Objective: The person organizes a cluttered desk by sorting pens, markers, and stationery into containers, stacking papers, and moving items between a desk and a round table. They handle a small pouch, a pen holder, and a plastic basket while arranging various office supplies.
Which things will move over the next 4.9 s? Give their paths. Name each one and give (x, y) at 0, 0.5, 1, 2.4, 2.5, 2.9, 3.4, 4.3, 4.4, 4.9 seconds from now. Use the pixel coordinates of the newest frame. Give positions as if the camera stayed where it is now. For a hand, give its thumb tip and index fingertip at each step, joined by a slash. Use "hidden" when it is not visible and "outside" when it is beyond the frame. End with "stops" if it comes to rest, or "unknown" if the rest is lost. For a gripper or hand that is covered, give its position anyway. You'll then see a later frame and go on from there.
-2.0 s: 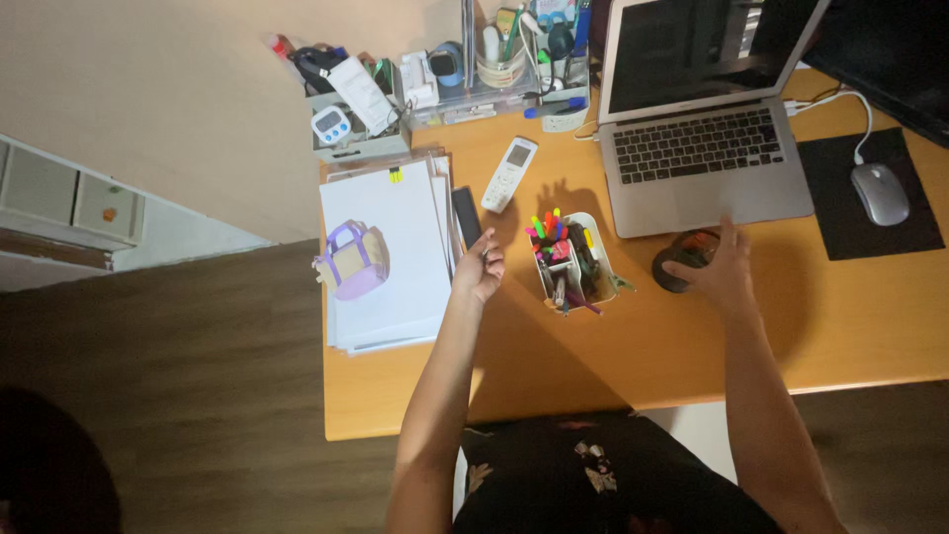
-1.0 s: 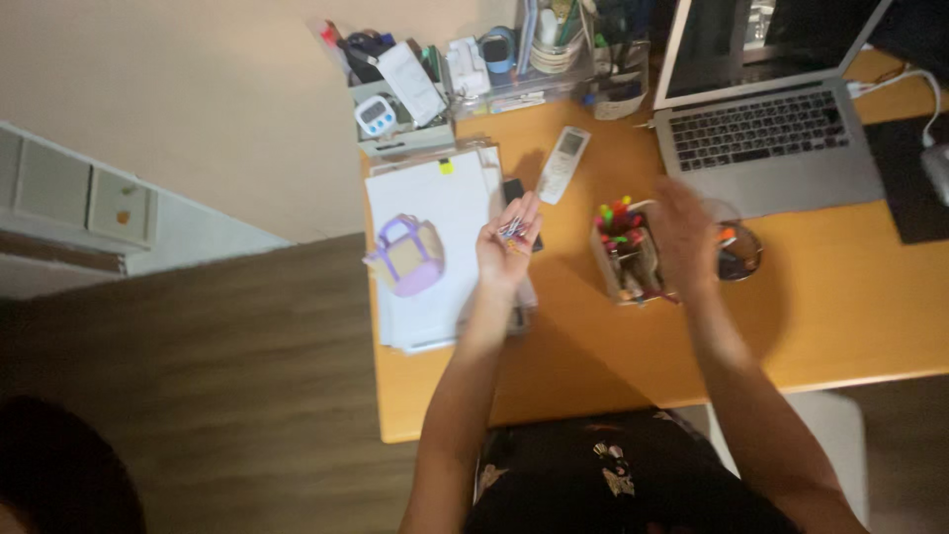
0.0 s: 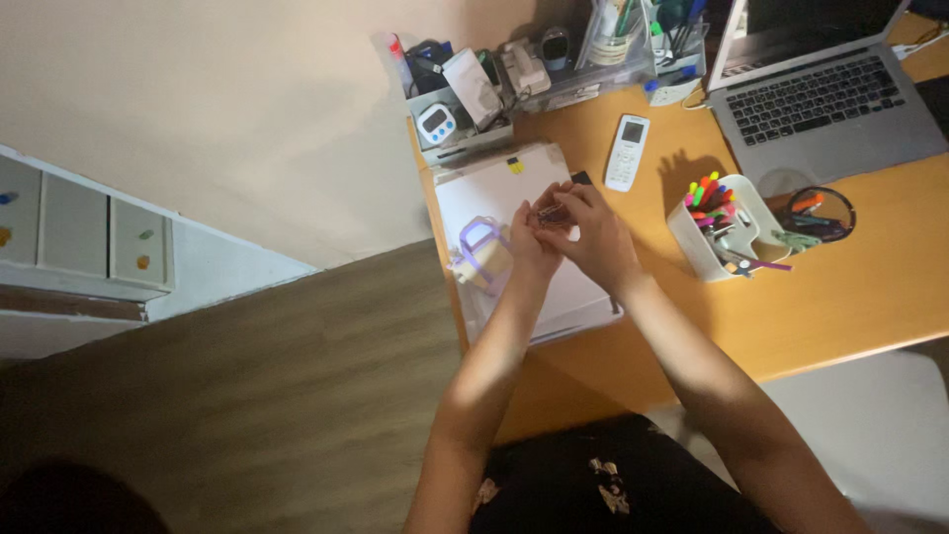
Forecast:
bunch of paper clips: (549, 214) (534, 207) (538, 208) hidden hidden (461, 126) (461, 126) hidden hidden hidden
white remote control: (627, 153) (627, 153) (627, 153) (627, 153) (627, 153) (627, 153) (638, 154) (576, 147) stops
left hand: (527, 203)/(556, 185) (511, 190)/(547, 182) (536, 193)/(542, 197) (452, 94)/(473, 90) (457, 105)/(474, 105) (522, 151)/(534, 153) (527, 195)/(536, 194) (535, 196)/(547, 198) (547, 200)/(558, 201) (578, 236)/(587, 234)
right hand: (543, 232)/(555, 198) (516, 228)/(526, 200) (524, 208)/(525, 195) (584, 184)/(584, 179) (584, 181)/(584, 175) (592, 182)/(599, 172) (616, 184)/(648, 175) (593, 181)/(619, 157) (598, 189)/(627, 164) (630, 248)/(659, 210)

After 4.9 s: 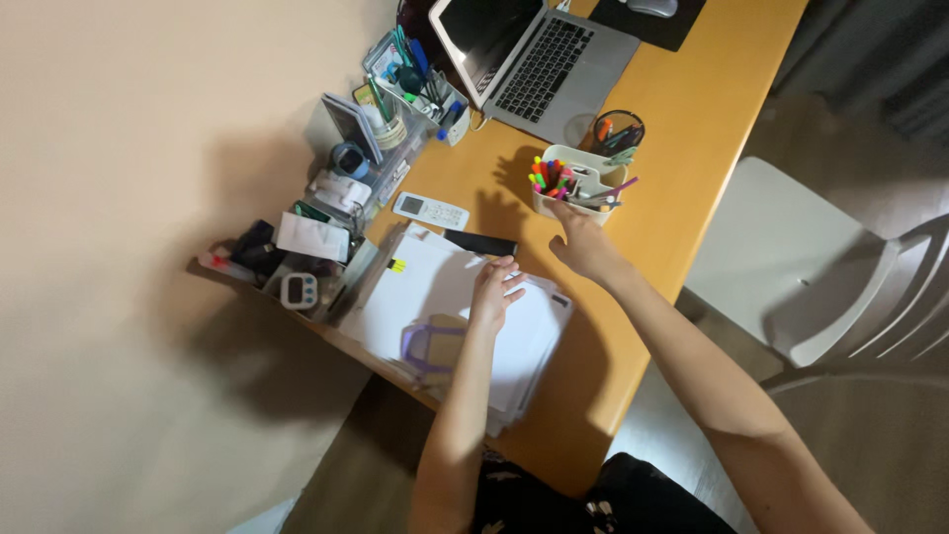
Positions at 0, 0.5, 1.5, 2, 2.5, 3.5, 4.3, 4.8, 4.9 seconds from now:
white caddy with colorful markers: (577, 185) (577, 185) (577, 185) (577, 185) (596, 189) (566, 247) (493, 245) (479, 198) (480, 197)
gray tiered desk organizer: (426, 90) (426, 90) (426, 90) (426, 90) (426, 90) (491, 127) (603, 237) (601, 245) (601, 245)
left hand: (506, 267)/(509, 261) (517, 290)/(520, 286) (560, 227)/(554, 223) (556, 221)/(546, 219) (576, 209)/(556, 206) (542, 275)/(522, 260) (466, 282)/(474, 287) (455, 221)/(456, 221) (456, 221)/(457, 221)
right hand: (556, 243)/(549, 203) (595, 256)/(567, 248) (778, 98)/(768, 90) (615, 145)/(605, 137) (500, 119)/(492, 119) (517, 150)/(508, 154) (647, 233)/(643, 235) (657, 184)/(650, 192) (651, 155)/(640, 162)

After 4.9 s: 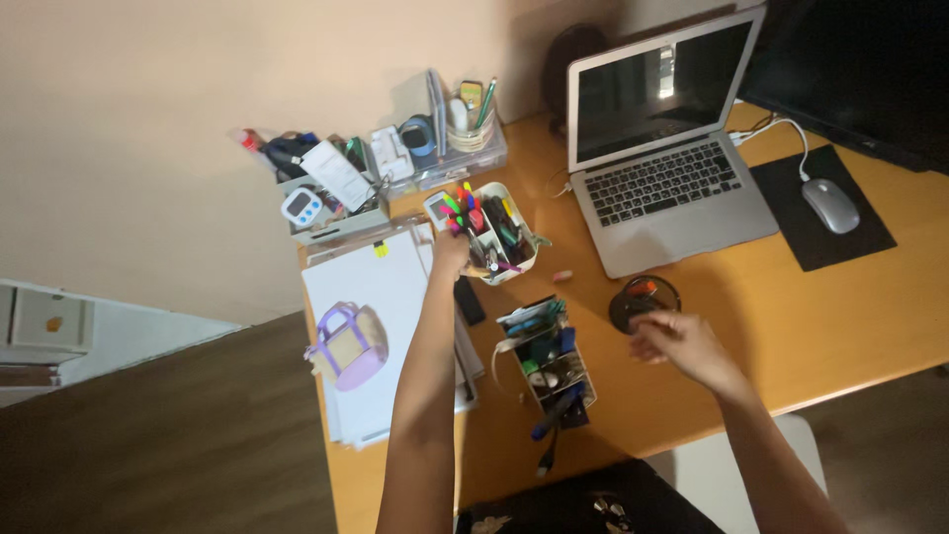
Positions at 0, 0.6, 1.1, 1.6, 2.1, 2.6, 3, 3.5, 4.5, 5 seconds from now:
white caddy with colorful markers: (491, 233) (531, 221) (543, 180) (545, 151) (540, 136) (543, 128) (543, 125) (541, 139) (539, 130) (539, 130)
gray tiered desk organizer: (549, 360) (549, 360) (549, 360) (564, 357) (562, 356) (563, 357) (559, 353) (557, 351) (556, 344) (556, 333)
left hand: (462, 236)/(466, 236) (496, 227)/(497, 231) (495, 268)/(503, 262) (522, 341)/(516, 319) (533, 336)/(520, 323) (529, 337)/(517, 322) stops
right hand: (644, 328)/(635, 324) (565, 256)/(556, 252) (557, 193)/(543, 198) (557, 167)/(550, 166) (549, 146)/(546, 150) (552, 159)/(550, 157) (551, 162)/(549, 163) (555, 151)/(550, 154) (572, 201)/(569, 195) (584, 206)/(580, 195)

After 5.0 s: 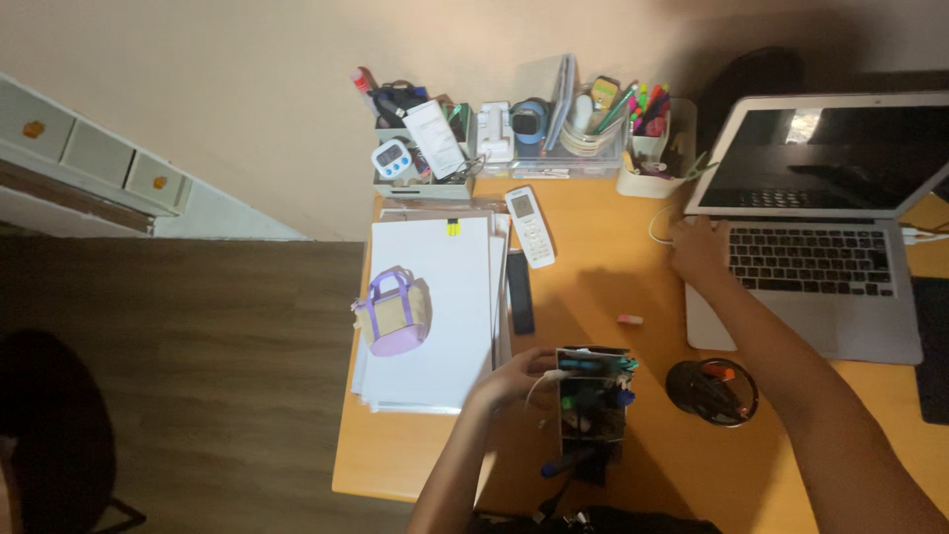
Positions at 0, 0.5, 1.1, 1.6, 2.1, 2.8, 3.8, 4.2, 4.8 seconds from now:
gray tiered desk organizer: (593, 408) (592, 407) (593, 401) (605, 358) (615, 314) (632, 337) stops
silver laptop: (801, 230) (802, 234) (814, 245) stops
small pink eraser: (630, 319) (630, 319) (630, 319) hidden hidden (725, 397) hidden hidden hidden
short white cable: (531, 390) (531, 390) (531, 390) (531, 390) (531, 390) (531, 390) (517, 318) (462, 335) (454, 316)
left hand: (563, 377)/(559, 355) (559, 404)/(562, 368) (568, 393)/(578, 356) (576, 343)/(589, 319) (534, 297)/(543, 292) (554, 315)/(551, 302) (534, 289)/(543, 274) (472, 300)/(470, 300) (484, 310)/(482, 277)
right hand: (678, 250)/(679, 238) (688, 259)/(681, 249) (674, 187)/(702, 157) (698, 242)/(695, 228) (611, 322)/(610, 306) (712, 386)/(718, 381) (575, 317)/(562, 306) (527, 377)/(514, 354) (621, 306)/(638, 286)

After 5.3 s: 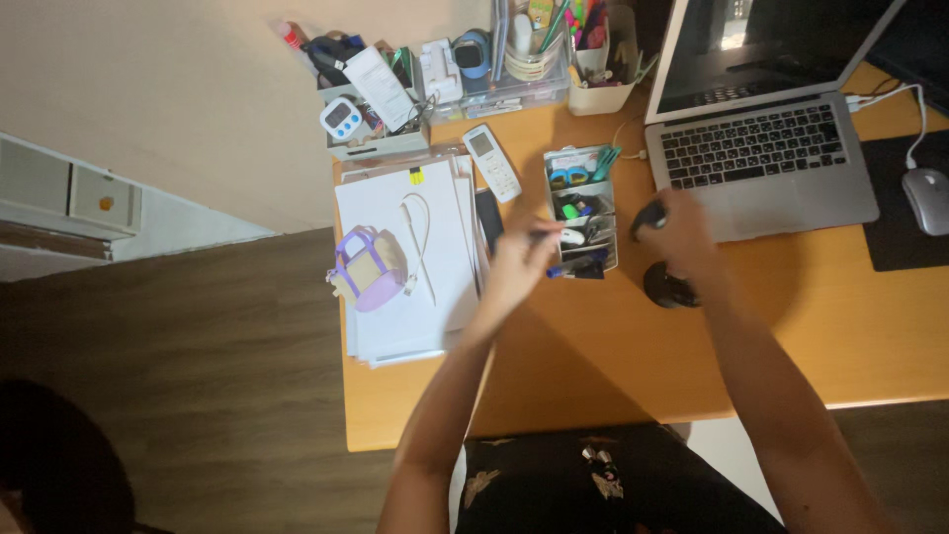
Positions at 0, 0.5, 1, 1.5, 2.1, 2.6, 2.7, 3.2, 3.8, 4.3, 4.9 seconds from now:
dark green and white stapler: (648, 220) (625, 251) (616, 283) stops
black USB adapter cable: (555, 234) (508, 201) (503, 206) (517, 229) (530, 236) (522, 244) (523, 250) (505, 237) (488, 228) (488, 203) (514, 186)
eyeglasses: hidden hidden hidden (600, 226) (600, 226) (600, 226) (600, 226) (600, 226) (607, 229) (679, 203) (768, 294)
left hand: (558, 238)/(560, 236) (436, 192)/(459, 193) (457, 189)/(484, 194) (463, 164)/(481, 167) (468, 161)/(476, 187) (450, 172)/(466, 197) (451, 182)/(474, 210) (438, 169)/(478, 182) (463, 200)/(485, 204) (469, 192)/(486, 174) (472, 186)/(488, 168)
right hand: (643, 231)/(653, 205) (632, 274)/(616, 234) (574, 248)/(560, 263) (564, 292)/(549, 277) (552, 280)/(537, 294) (547, 300)/(543, 310) (544, 294)/(543, 318) (533, 293)/(527, 313) (602, 242)/(612, 233) (727, 187)/(732, 179) (810, 282)/(819, 287)

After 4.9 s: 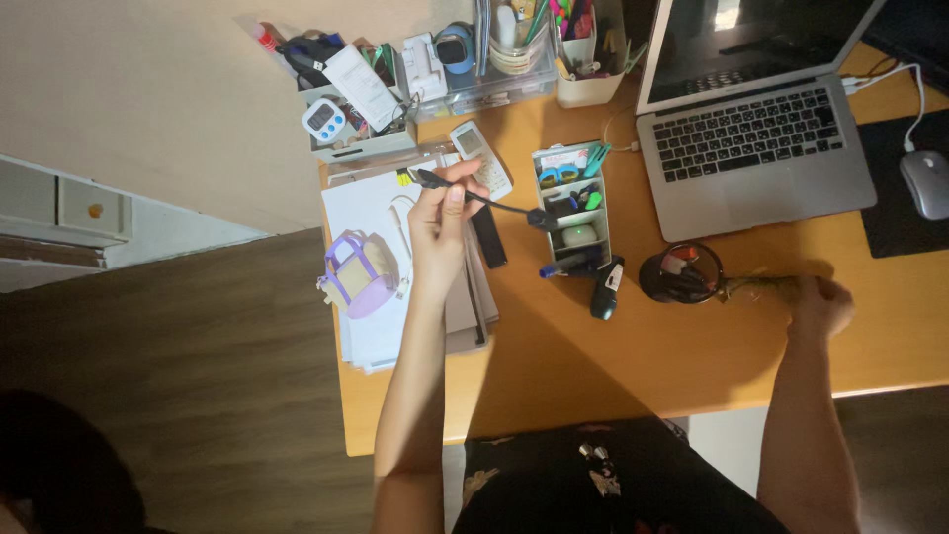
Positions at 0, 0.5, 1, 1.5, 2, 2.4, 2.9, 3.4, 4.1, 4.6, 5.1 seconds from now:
black USB adapter cable: (486, 202) (555, 170) (444, 188) (474, 217) (483, 228) (483, 236) (515, 235) (499, 231) (493, 235) (495, 245) (545, 193)
blue marker: (566, 267) (566, 267) (550, 264) (590, 227) (564, 240) (568, 228) (597, 172) (610, 7) (585, 16) (592, 7) (592, 7)
white earbuds case: (578, 234) (578, 234) (578, 234) (578, 234) (566, 218) (557, 207) (548, 196) (520, 185) (513, 183) (505, 185) (561, 155)
left hand: (457, 187)/(473, 168) (541, 152)/(565, 134) (429, 158)/(446, 148) (462, 182)/(478, 172) (476, 197)/(493, 187) (475, 194)/(487, 201) (538, 196)/(536, 192) (511, 185)/(513, 193) (503, 184)/(506, 191) (494, 188)/(500, 195) (538, 161)/(545, 144)
right hand: (806, 271)/(814, 275) (567, 232)/(575, 189) (547, 277)/(548, 260) (580, 229)/(588, 231) (580, 252)/(565, 239) (573, 241)/(557, 227) (565, 162)/(564, 155) (601, 14)/outside (596, 65)/(584, 35) (604, 152)/(609, 154) (567, 243)/(571, 237)

